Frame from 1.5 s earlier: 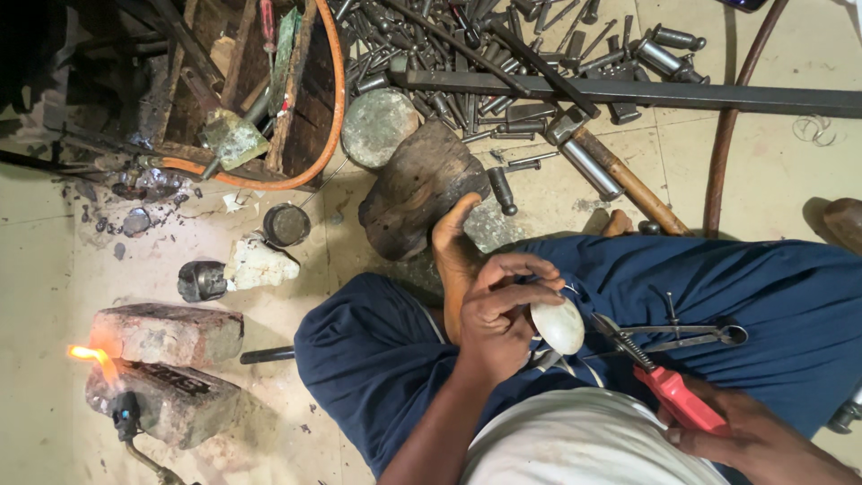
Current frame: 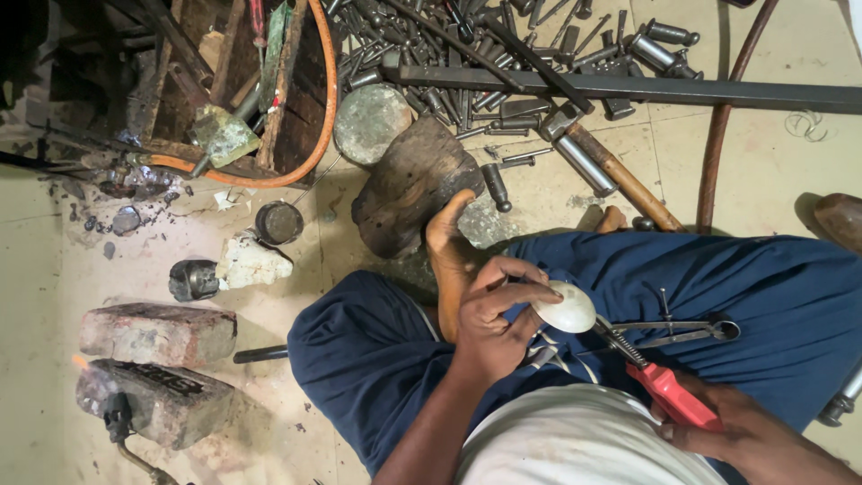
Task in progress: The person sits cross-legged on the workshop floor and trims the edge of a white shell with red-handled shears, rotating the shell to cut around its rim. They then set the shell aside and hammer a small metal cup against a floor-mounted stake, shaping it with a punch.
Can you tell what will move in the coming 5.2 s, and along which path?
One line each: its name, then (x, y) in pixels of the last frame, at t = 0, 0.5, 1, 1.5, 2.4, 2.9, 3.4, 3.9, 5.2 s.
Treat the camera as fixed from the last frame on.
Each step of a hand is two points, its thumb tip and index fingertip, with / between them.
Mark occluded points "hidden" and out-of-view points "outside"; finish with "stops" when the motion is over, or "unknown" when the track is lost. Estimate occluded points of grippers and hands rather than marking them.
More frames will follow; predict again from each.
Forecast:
white domed shell: (566, 307) (563, 303) (504, 367) (507, 363) (515, 348) (517, 344) (516, 348) (502, 344) (497, 367)
red-handled shears: (649, 373) (649, 372) (575, 407) (551, 400) (565, 393) (569, 393) (570, 397) (559, 394) (575, 395)
left hand: (551, 310)/(555, 298) (550, 310)/(556, 294) (497, 358)/(502, 358) (496, 360)/(503, 356) (507, 341)/(514, 337) (506, 341)/(516, 334) (506, 345)/(516, 338) (502, 340)/(509, 340) (490, 388)/(502, 333)
right hand: (652, 429)/(664, 413) (657, 430)/(668, 409) (574, 430)/(569, 387) (552, 426)/(544, 386) (564, 423)/(555, 376) (562, 425)/(554, 396) (567, 428)/(557, 393) (560, 430)/(555, 412) (575, 433)/(574, 419)

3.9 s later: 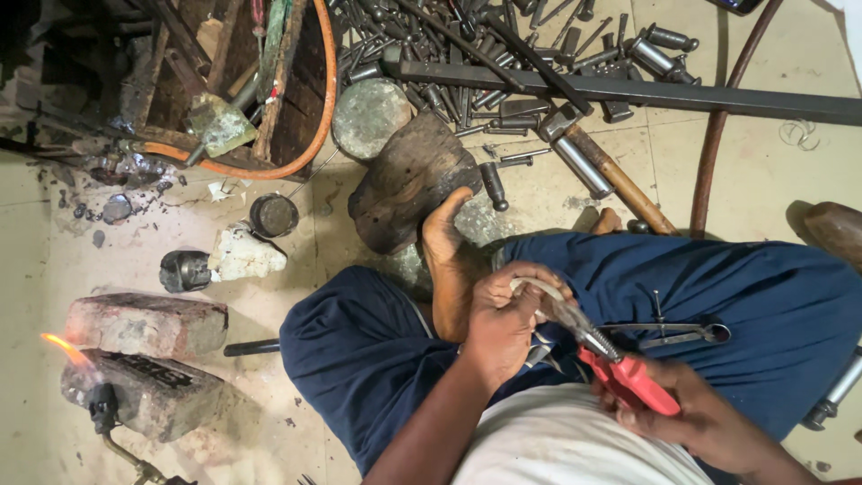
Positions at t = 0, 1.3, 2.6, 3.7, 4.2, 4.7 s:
white domed shell: (539, 290) (539, 315) (556, 348) (512, 326) (518, 335) (515, 304)
red-handled shears: (613, 366) (631, 370) (611, 301) (605, 319) (600, 323) (603, 362)
left hand: (540, 283)/(550, 284) (531, 343)/(545, 268) (570, 358)/(562, 304) (537, 334)/(539, 302) (520, 316)/(527, 315) (473, 269)/(517, 287)
right hand: (618, 416)/(605, 392) (635, 421)/(626, 404) (615, 355)/(589, 312) (607, 374)/(580, 341) (601, 378)/(578, 357) (606, 420)/(593, 379)

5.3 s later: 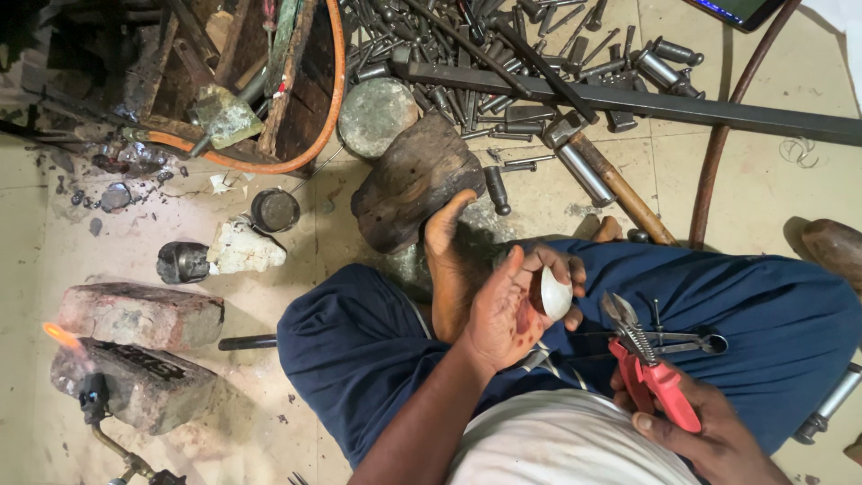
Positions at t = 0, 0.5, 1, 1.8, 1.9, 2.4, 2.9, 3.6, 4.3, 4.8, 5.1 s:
white domed shell: (554, 294) (554, 305) (544, 306) (544, 293) (540, 290) (534, 295) (524, 294) (537, 301) stops
red-handled shears: (641, 362) (639, 361) (636, 362) (641, 363) (643, 364) (640, 385) (659, 396) (640, 413) stops
metal spring dividers: (667, 342) (667, 342) (667, 342) (667, 342) (667, 342) (667, 342) (667, 342) (667, 342) (659, 339) (621, 340) (619, 341)
left hand: (510, 247)/(558, 279) (512, 256)/(556, 304) (496, 257)/(575, 222) (506, 252)/(555, 262) (494, 247)/(549, 268) (492, 242)/(546, 276) (498, 242)/(537, 268) (564, 314)/(553, 277) (550, 312)/(546, 289) stops
right hand: (642, 421)/(630, 386) (639, 420)/(629, 388) (634, 414)/(627, 386) (640, 422)/(625, 390) (644, 423)/(628, 390) (632, 433)/(621, 367) (682, 442)/(692, 352) (654, 357)/(681, 282) (688, 356)/(691, 336) (650, 364)/(652, 335) (649, 363)/(649, 337)

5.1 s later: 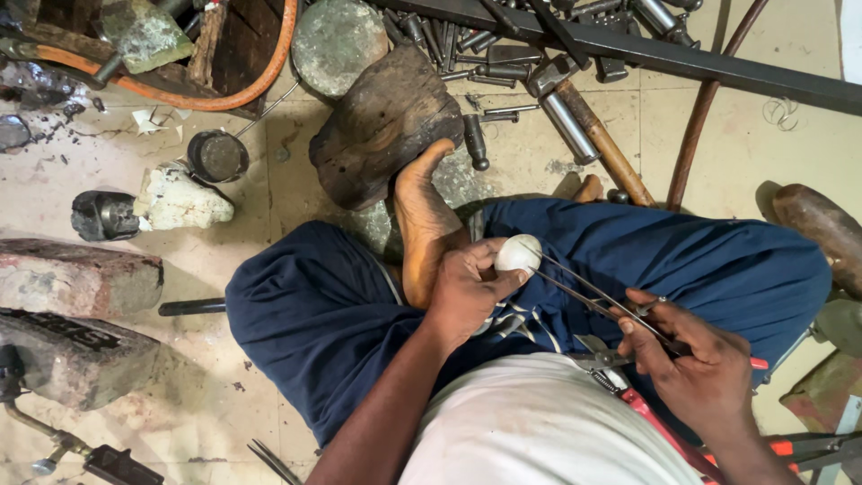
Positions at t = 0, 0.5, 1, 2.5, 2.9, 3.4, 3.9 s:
metal spring dividers: (614, 306) (611, 311) (613, 313) (597, 312) (620, 301) (601, 311) (608, 311)
left hand: (525, 274)/(526, 252) (532, 277)/(519, 247) (530, 287)/(522, 226) (527, 288)/(519, 223) (528, 287)/(525, 230) stops
right hand: (631, 325)/(633, 298) (627, 327)/(635, 297) (624, 321)/(638, 300) (611, 328)/(617, 291) (627, 306)/(629, 279) (610, 325)/(617, 293) (612, 319)/(622, 286)

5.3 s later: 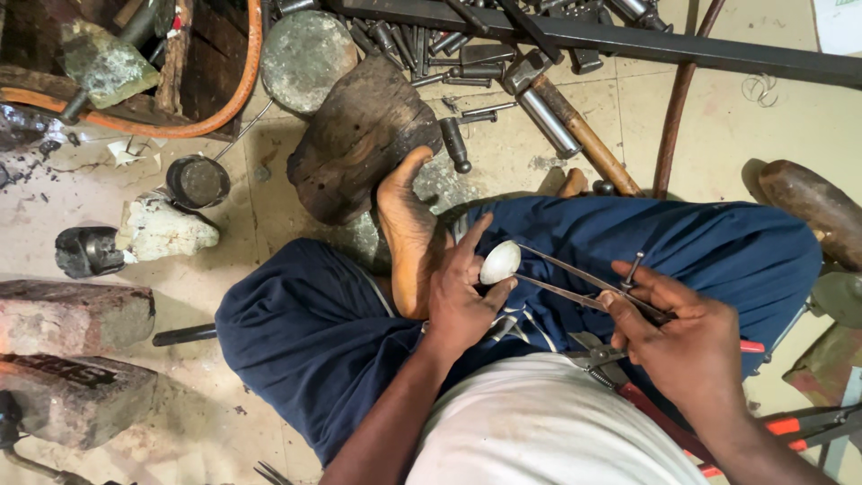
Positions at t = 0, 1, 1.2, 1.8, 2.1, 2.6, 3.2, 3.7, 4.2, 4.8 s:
white domed shell: (500, 263) (503, 269) (503, 270) (503, 273) (503, 267) (487, 269) (509, 274) (508, 275) (517, 275) (525, 283)
red-handled shears: (618, 372) (618, 372) (618, 372) (618, 372) (618, 372) (618, 372) (618, 372) (686, 385) (773, 389) (663, 339)
metal spring dividers: (609, 296) (599, 292) (619, 288) (653, 315) (733, 304) (750, 334) (672, 347) stops
left hand: (513, 282)/(485, 216) (514, 285)/(498, 227) (517, 285)/(502, 230) (510, 290)/(495, 232) (520, 279)/(501, 263) (532, 270)/(529, 243) (470, 243)/(517, 245) (471, 241)/(513, 254) (473, 242)/(521, 253) (487, 239)/(530, 257)
right hand: (608, 302)/(616, 267) (606, 299)/(609, 263) (614, 288)/(611, 266) (591, 320)/(593, 291) (678, 328)/(666, 302) (660, 394)/(671, 344) (681, 403)/(658, 376) (686, 418)/(671, 387) (695, 413)/(694, 357) (677, 434)/(645, 344)

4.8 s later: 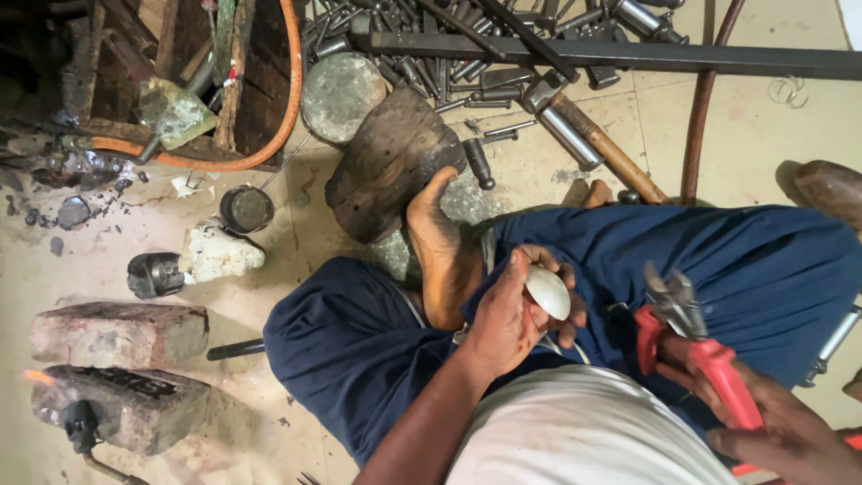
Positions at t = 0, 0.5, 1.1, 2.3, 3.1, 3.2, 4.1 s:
white domed shell: (547, 292) (543, 295) (533, 284) (532, 270) (540, 271) (541, 273) (542, 279)
red-handled shears: (687, 344) (693, 345) (681, 339) (598, 355) (601, 358) (601, 359) (607, 363)
left hand: (508, 252)/(552, 268) (509, 260)/(551, 273) (479, 246)/(543, 266) (483, 233)/(531, 246) (504, 227)/(539, 249) stops
right hand: (716, 444)/(678, 353) (677, 414)/(689, 368) (670, 400)/(658, 350) (607, 400)/(590, 326) (611, 400)/(594, 329) (610, 399)/(596, 331) (616, 405)/(606, 338)

